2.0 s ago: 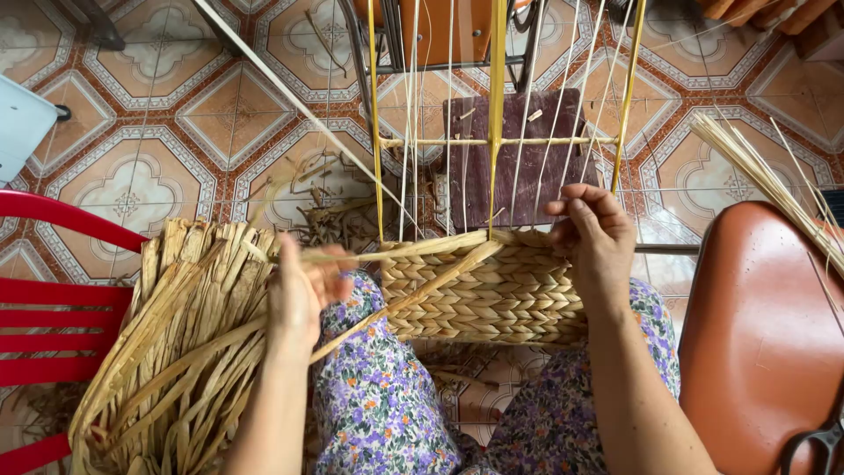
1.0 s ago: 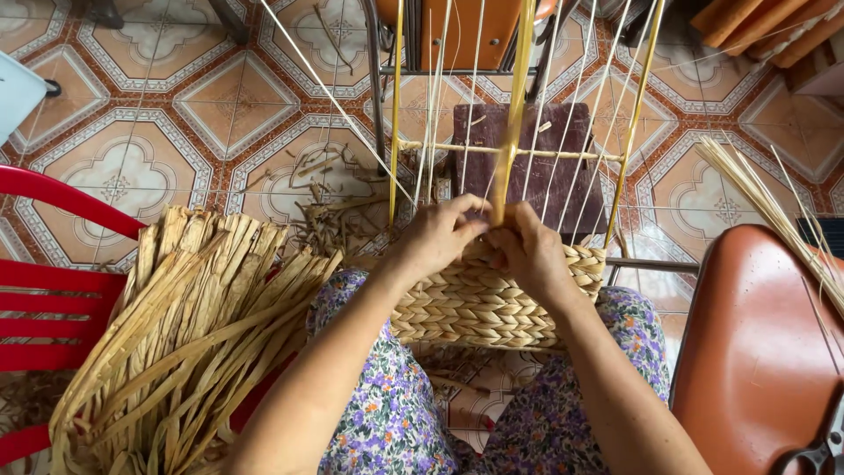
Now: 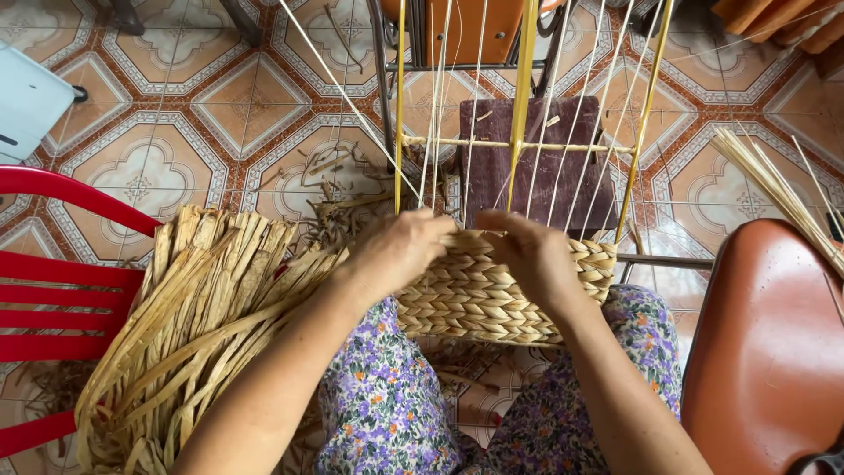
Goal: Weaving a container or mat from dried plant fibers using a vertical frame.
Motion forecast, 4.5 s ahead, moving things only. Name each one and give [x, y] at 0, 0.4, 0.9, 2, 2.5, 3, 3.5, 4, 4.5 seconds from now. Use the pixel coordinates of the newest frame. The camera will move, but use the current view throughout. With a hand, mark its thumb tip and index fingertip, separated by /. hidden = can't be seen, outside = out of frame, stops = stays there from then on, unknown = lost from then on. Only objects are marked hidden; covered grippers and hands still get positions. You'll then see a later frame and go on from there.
short dried fiber strand: [462, 239] [364, 205] [427, 247] [434, 243] [459, 185] [367, 201] [448, 247] [435, 247] [422, 248]
long tapered dried fiber strand: [455, 243] [413, 183] [344, 178] [340, 249] [363, 229] [351, 242] [338, 257] [363, 170] [384, 174]
left hand: [445, 250]/[446, 244] [449, 227]/[444, 231] [415, 190]/[423, 145] [422, 241]/[424, 234] [440, 226]/[434, 242] [439, 239]/[434, 224] [410, 259]/[426, 238] [426, 225]/[414, 225] [414, 181]/[427, 195]
right hand: [488, 239]/[481, 220] [478, 227]/[482, 225] [473, 225]/[468, 230] [447, 249]/[443, 233] [466, 225]/[465, 223] [454, 228]/[446, 231] [476, 207]/[471, 216] [438, 225]/[442, 221] [452, 222]/[449, 218]

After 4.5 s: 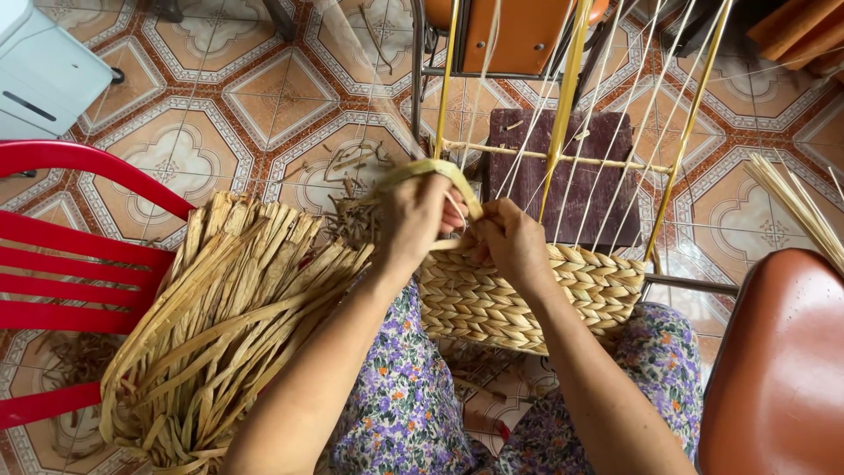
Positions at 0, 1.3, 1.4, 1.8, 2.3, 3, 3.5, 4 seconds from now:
short dried fiber strand: [448, 244] [423, 220] [413, 180] [463, 194] [425, 240] [412, 241] [399, 267] [404, 273]
long tapered dried fiber strand: [419, 168] hidden hidden [438, 245] [412, 253] [283, 233] [388, 165] [400, 130]
left hand: [450, 177]/[460, 192] [435, 231]/[422, 218] [458, 226]/[437, 217] [454, 221]/[451, 227] [403, 234]/[395, 246] [398, 240]/[397, 233] [419, 208]/[425, 206] [418, 208]/[428, 208]
right hand: [481, 221]/[478, 217] [444, 235]/[444, 226] [452, 225]/[455, 222] [466, 221]/[464, 222] [452, 226]/[453, 225] [432, 239]/[432, 237] [449, 220]/[459, 210] [444, 219]/[437, 222]

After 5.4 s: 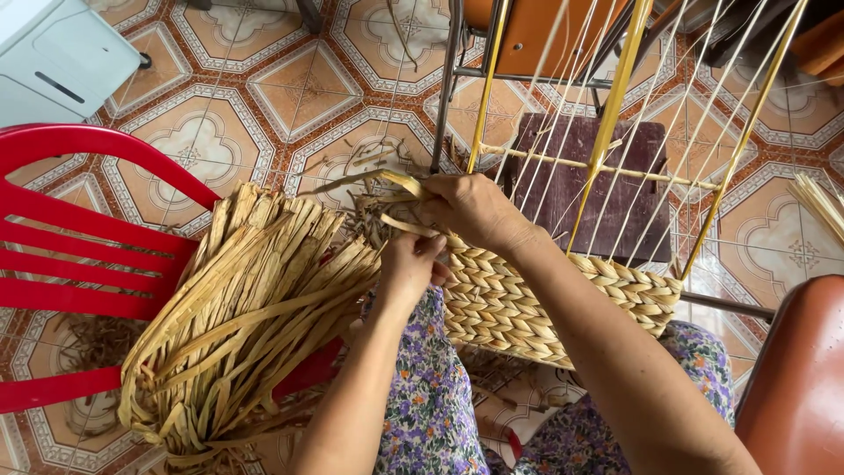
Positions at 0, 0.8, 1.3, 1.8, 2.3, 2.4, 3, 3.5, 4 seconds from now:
short dried fiber strand: [409, 227] [444, 229] [454, 235] [464, 241] [473, 247] [472, 251] [478, 244] [485, 232] hidden
long tapered dried fiber strand: [389, 177] [405, 196] [498, 298] [469, 273] [531, 243] [640, 304] [640, 298] [653, 317] [658, 345]
left hand: [439, 237]/[444, 240] [447, 234]/[457, 226] [460, 226]/[466, 228] [463, 218]/[467, 219] [476, 225]/[483, 224] [480, 223]/[486, 225] [488, 233]/[490, 232] [483, 224]/[489, 225] [496, 215]/[495, 225]
right hand: [425, 200]/[430, 198] [476, 217]/[481, 214] [470, 271]/[464, 260] [486, 234]/[475, 227] [517, 246]/[521, 216] [520, 252]/[536, 251] [502, 235]/[498, 222] [499, 229]/[500, 231] [521, 236]/[524, 234]

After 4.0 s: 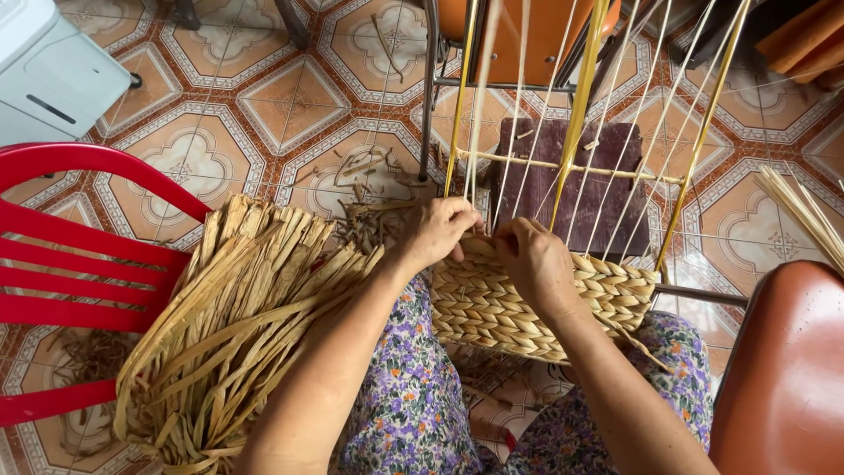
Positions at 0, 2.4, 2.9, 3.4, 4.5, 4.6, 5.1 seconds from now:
yellow wire frame with woven fiber panel: [542, 284] hidden [534, 280] [557, 229] [559, 236] stops
long tapered dried fiber strand: [620, 330] hidden [771, 149] [771, 149] [771, 149] [709, 159] [557, 183]

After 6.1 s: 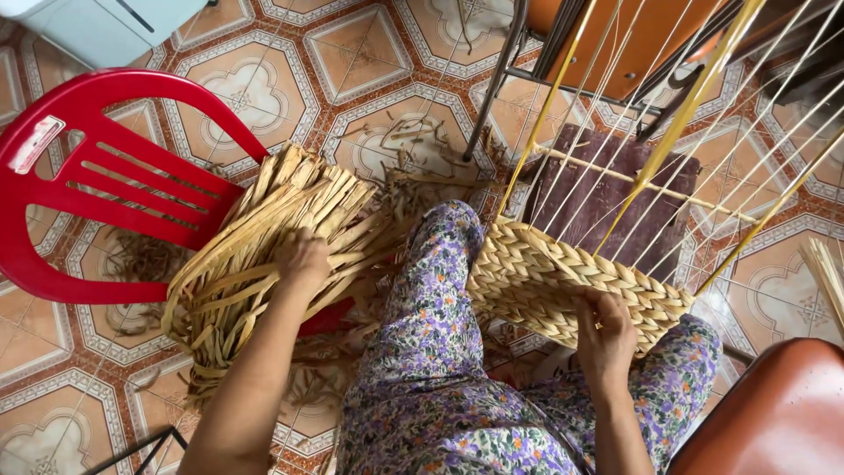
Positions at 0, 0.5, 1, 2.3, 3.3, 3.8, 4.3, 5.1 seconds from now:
long tapered dried fiber strand: [574, 288] [580, 291] [585, 293] [554, 271] [588, 239] [581, 262] [641, 280] [565, 295]
long broad dried fiber strand: [297, 257] [431, 289] hidden [652, 304] [562, 294] [577, 304] [637, 356] [638, 229]
left hand: [316, 263]/[317, 256] [488, 270]/[487, 280] [530, 230]/[528, 220] [539, 220]/[535, 213] [533, 227]/[537, 228] [553, 228]/[551, 234] [547, 224]/[546, 212] [541, 244]/[539, 241]
right hand: [578, 298]/[576, 294] [545, 283]/[547, 257] outside [554, 274]/[564, 269] [609, 247]/[588, 242] [595, 266]/[601, 264] [545, 261]/[556, 252] [553, 252]/[560, 247]

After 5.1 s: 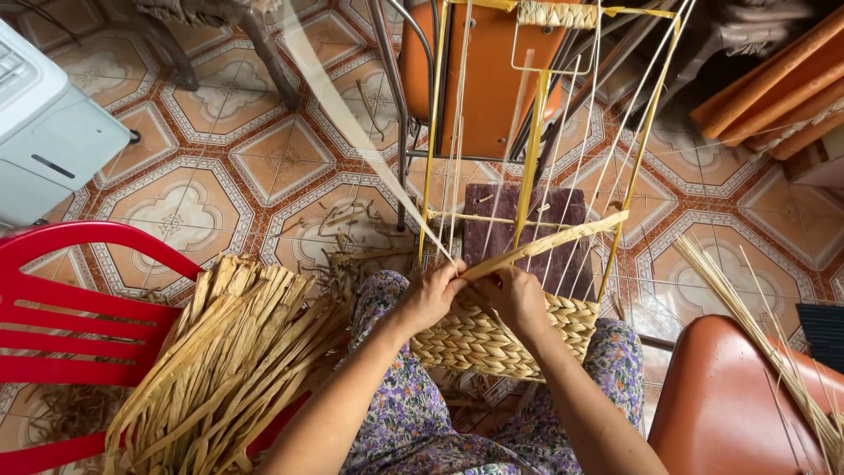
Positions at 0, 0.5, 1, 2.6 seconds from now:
long broad dried fiber strand: [541, 245] [551, 243] [534, 290] [508, 292]
left hand: [464, 279]/[463, 277] [462, 270]/[467, 270] [480, 268]/[485, 270] [480, 269]/[485, 273]
right hand: [476, 284]/[482, 277] [536, 259]/[526, 263] [521, 290]/[534, 281] [500, 283]/[493, 277]

